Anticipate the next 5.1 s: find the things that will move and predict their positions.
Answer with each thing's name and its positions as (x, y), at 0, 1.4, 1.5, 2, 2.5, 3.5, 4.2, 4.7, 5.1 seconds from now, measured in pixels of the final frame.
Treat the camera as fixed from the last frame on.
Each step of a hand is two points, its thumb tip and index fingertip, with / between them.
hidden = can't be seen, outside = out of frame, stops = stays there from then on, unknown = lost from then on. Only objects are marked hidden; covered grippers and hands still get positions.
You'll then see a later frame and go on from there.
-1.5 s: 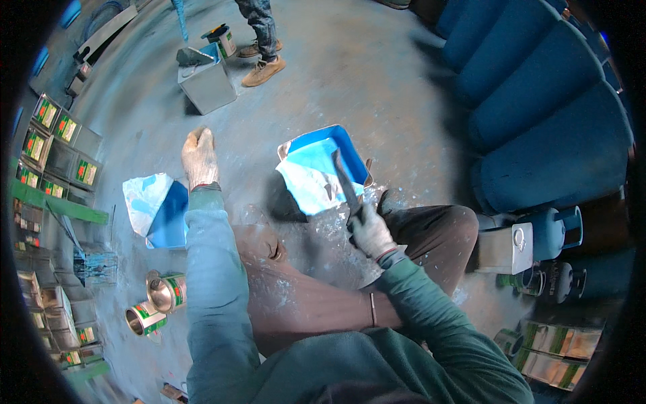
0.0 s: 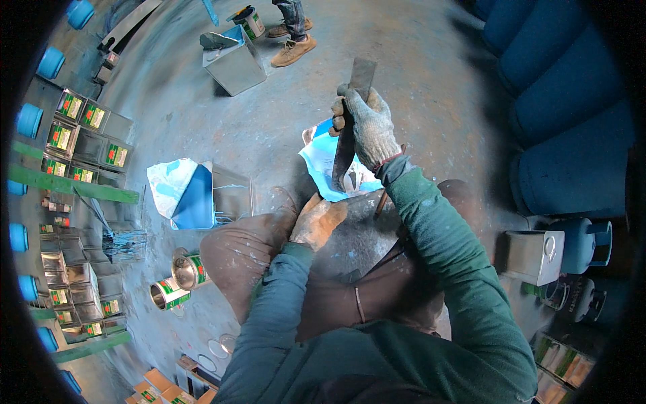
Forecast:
flat metal knife blade: (349, 126) (424, 158) (421, 164) (397, 182) stops
square blue-paint tin with peeled lid: (338, 165) (350, 155) stops
long paint-crusted stirring paddle: (211, 12) (211, 12) (211, 12) (211, 12) (211, 12) (211, 12) (211, 12) (76, 242) hidden
left hand: (325, 202)/(331, 189) (338, 184)/(338, 181) (338, 184)/(341, 186) (334, 173)/(343, 177) (338, 181)/(344, 198) (121, 197)/(108, 226) (116, 249)/(128, 247) (71, 228)/(69, 219) unknown
right hand: (347, 92)/(341, 91) (437, 129)/(436, 130) (434, 138)/(433, 140) (438, 110)/(449, 107) (472, 103)/(467, 100) (487, 94)/(473, 98) (484, 130)/(472, 135) (479, 129)/(468, 133) (477, 125)/(466, 131)

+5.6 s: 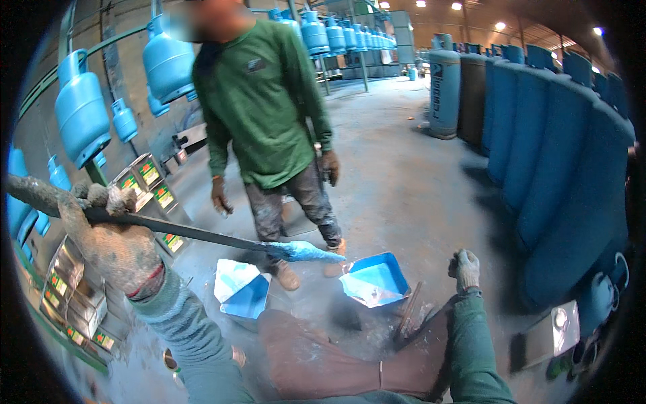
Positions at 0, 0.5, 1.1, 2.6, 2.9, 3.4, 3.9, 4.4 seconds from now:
flat metal knife blade: (413, 308) (413, 308) (413, 308) (413, 308) (413, 308) (481, 263) hidden hidden
rusty metal rod: (409, 308) (409, 308) (409, 308) (409, 308) (409, 308) (476, 261) hidden hidden
long paint-crusted stirring paddle: (141, 221) (276, 205) (308, 227) (292, 233) (295, 234) (321, 222) (332, 220) (411, 210)
left hand: (66, 200)/(85, 192) (284, 186)/(284, 188) (325, 215)/(323, 216) (322, 216)/(324, 219) (330, 219)/(328, 222) (341, 220)/(333, 216) (354, 227)/(342, 224) (393, 250)/(384, 240)
right hand: (461, 249)/(456, 255) (469, 256)/(464, 262) (413, 317)/(423, 319) (420, 320)/(425, 330) (420, 325)/(424, 327) (483, 273)/(486, 269) (474, 329)/(478, 330) (377, 201)/(380, 181)

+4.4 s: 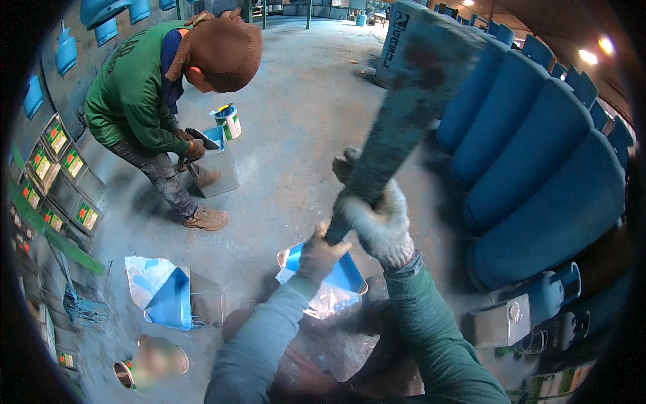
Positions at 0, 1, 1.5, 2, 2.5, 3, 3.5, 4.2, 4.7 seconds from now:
long paint-crusted stirring paddle: (365, 182) (391, 184) (393, 181) (396, 177) (388, 187) (387, 192) (390, 190) (383, 189) (392, 196)
left hand: (349, 245)/(333, 227) (362, 245)/(350, 238) (375, 239)/(365, 225) (364, 237)/(354, 229) (367, 252)/(358, 245) (360, 233)/(349, 226) (358, 255)/(348, 250) (358, 255)/(349, 251) (368, 241)/(357, 234)
right hand: (349, 203)/(351, 163) (403, 146)/(396, 137) (381, 171)/(376, 148) (412, 136)/(403, 125) (390, 151)/(385, 137) (385, 185)/(374, 156) (398, 156)/(391, 145) (387, 152)/(381, 144) (389, 182)/(378, 161)

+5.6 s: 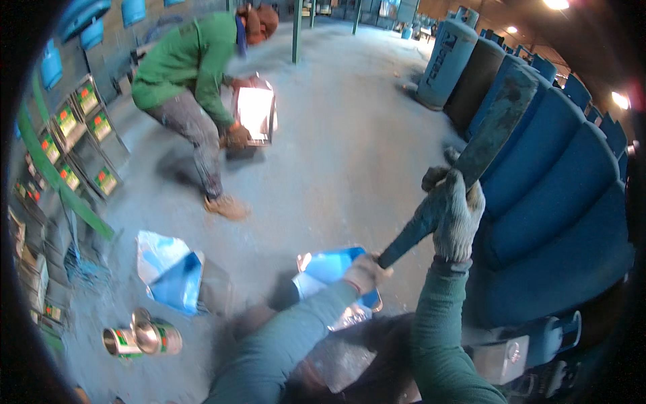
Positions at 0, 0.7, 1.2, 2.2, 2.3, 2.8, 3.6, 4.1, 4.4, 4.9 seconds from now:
long paint-crusted stirring paddle: (432, 212) (454, 216) (468, 232) (446, 219) (442, 213) (432, 212) (442, 216) (439, 206) (442, 216) (443, 205)
left hand: (391, 270)/(381, 263) (404, 267)/(395, 262) (404, 254)/(396, 227) (401, 265)/(399, 252) (396, 272)/(391, 262) (392, 245)/(386, 236) (395, 249)/(388, 242) (379, 266)/(375, 258) (394, 248)/(389, 241) (383, 258)/(379, 249)
right hand: (454, 170)/(447, 155) (486, 173)/(472, 159) (527, 213)/(514, 177) (466, 190)/(465, 163) (463, 175)/(461, 156) (449, 193)/(438, 169) (459, 199)/(446, 176) (471, 170)/(456, 157) (464, 191)/(461, 160) (470, 177)/(463, 154)

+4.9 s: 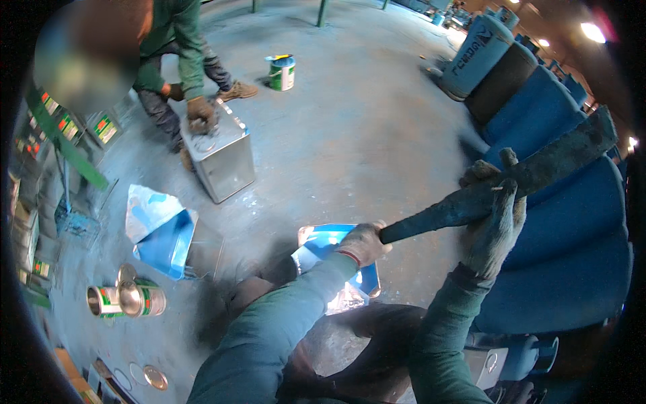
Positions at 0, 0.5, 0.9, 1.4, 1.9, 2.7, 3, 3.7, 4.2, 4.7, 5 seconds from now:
long paint-crusted stirring paddle: (466, 204) (461, 211) (451, 200) (469, 210) (468, 217) (461, 205) (446, 201) (440, 201) (458, 201) (464, 207) (447, 204)
left hand: (388, 246)/(385, 235) (396, 260)/(390, 251) (382, 230)/(378, 224) (399, 261)/(393, 254) (404, 243)/(399, 221) (386, 237)/(383, 225) (397, 262)/(391, 249) (399, 242)/(392, 230) (385, 243)/(381, 232) (402, 261)/(396, 250) (381, 242)/(377, 231)
right hand: (511, 185)/(503, 157) (505, 174)/(498, 153) (489, 181)/(482, 155) (512, 169)/(505, 152) (518, 208)/(513, 167) (517, 192)/(505, 158) (489, 176)/(484, 153) (463, 195)/(465, 152) (499, 181)/(492, 162) (510, 166)/(505, 145) (480, 188)/(481, 163)

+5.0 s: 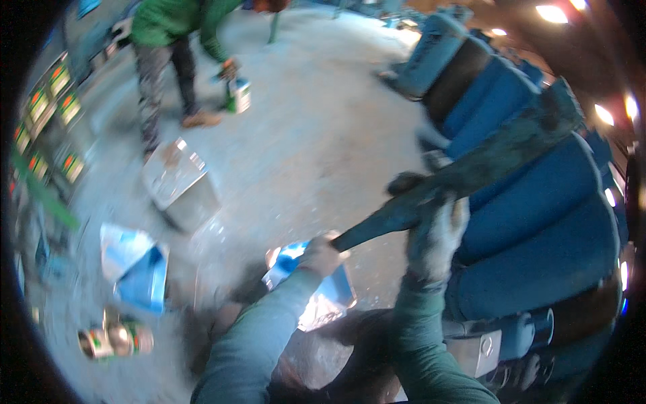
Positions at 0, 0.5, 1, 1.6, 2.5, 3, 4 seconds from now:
long paint-crusted stirring paddle: (406, 210) (415, 208) (397, 215) (410, 215) (373, 216) (396, 208) (389, 208)
left hand: (348, 254)/(343, 244) (355, 278)/(350, 266) (361, 250)/(354, 242) (359, 245)/(353, 236) (347, 249)/(344, 237) (344, 263)/(340, 252) (349, 245)/(341, 235)
right hand: (433, 193)/(432, 168) (445, 171)/(438, 155) (413, 216)/(410, 167) (448, 193)/(443, 161) (398, 218)/(391, 174) (435, 175)/(427, 162) (425, 194)/(419, 163)

